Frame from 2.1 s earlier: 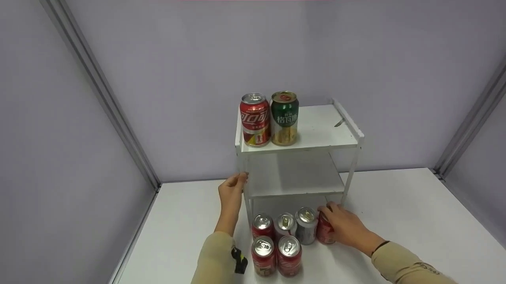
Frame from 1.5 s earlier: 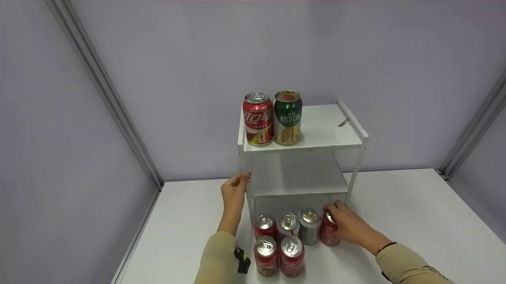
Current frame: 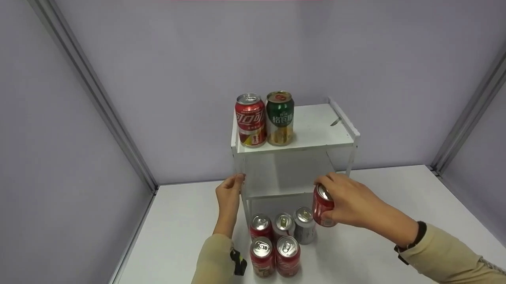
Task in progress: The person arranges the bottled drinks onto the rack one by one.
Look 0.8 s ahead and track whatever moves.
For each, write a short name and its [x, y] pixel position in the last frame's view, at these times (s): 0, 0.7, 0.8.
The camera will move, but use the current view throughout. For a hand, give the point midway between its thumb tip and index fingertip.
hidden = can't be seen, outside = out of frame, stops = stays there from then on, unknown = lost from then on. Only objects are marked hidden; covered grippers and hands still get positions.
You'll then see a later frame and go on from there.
red Coca-Cola can with yellow and black print: [325, 205] [318, 173] hidden
right hand: [319, 201] [313, 168] unknown

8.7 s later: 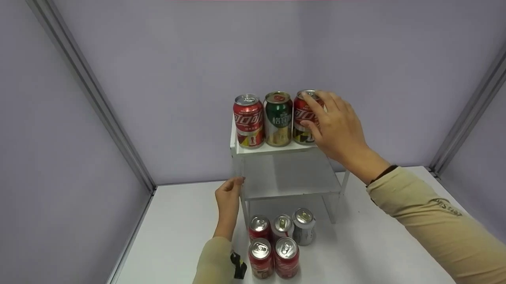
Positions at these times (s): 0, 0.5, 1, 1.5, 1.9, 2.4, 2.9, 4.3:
right hand: [302, 108] [305, 140] [289, 198] [281, 236] [280, 254] [275, 259] stops

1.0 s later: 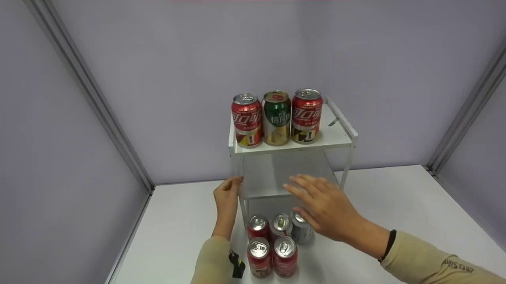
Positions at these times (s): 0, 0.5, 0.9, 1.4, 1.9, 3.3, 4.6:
red Coca-Cola can with white print: [285, 257] [285, 257] [285, 257] [285, 257] [284, 259] [284, 262] [315, 199]
right hand: [287, 197] [280, 235] [278, 253] [274, 258] [275, 258] [276, 261] [305, 195]

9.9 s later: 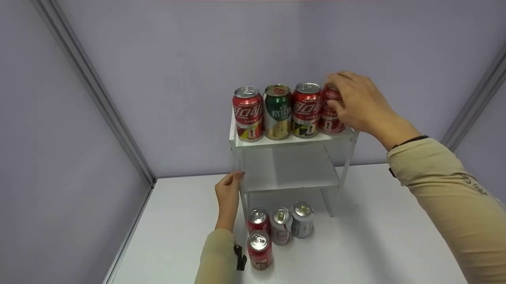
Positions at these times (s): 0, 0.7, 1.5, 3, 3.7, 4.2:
right hand: [326, 92] [331, 96] [332, 101] [367, 125] [348, 165] [345, 166]

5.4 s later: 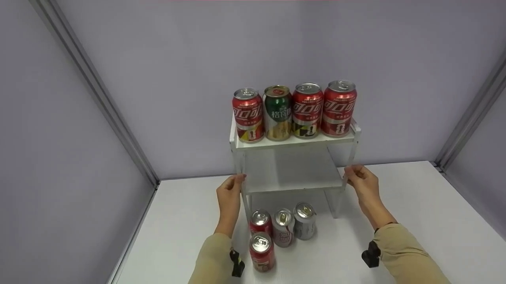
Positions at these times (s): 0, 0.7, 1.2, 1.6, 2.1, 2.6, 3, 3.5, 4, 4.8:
red Coca-Cola can: [262, 252] [262, 252] [262, 252] [262, 253] [264, 253] [263, 254] [267, 257] [267, 235] [267, 198] [270, 177]
left hand: [242, 175] [236, 197] [260, 235] [268, 247] [270, 248] [270, 249] [274, 253] [274, 230] [274, 192] [276, 171]

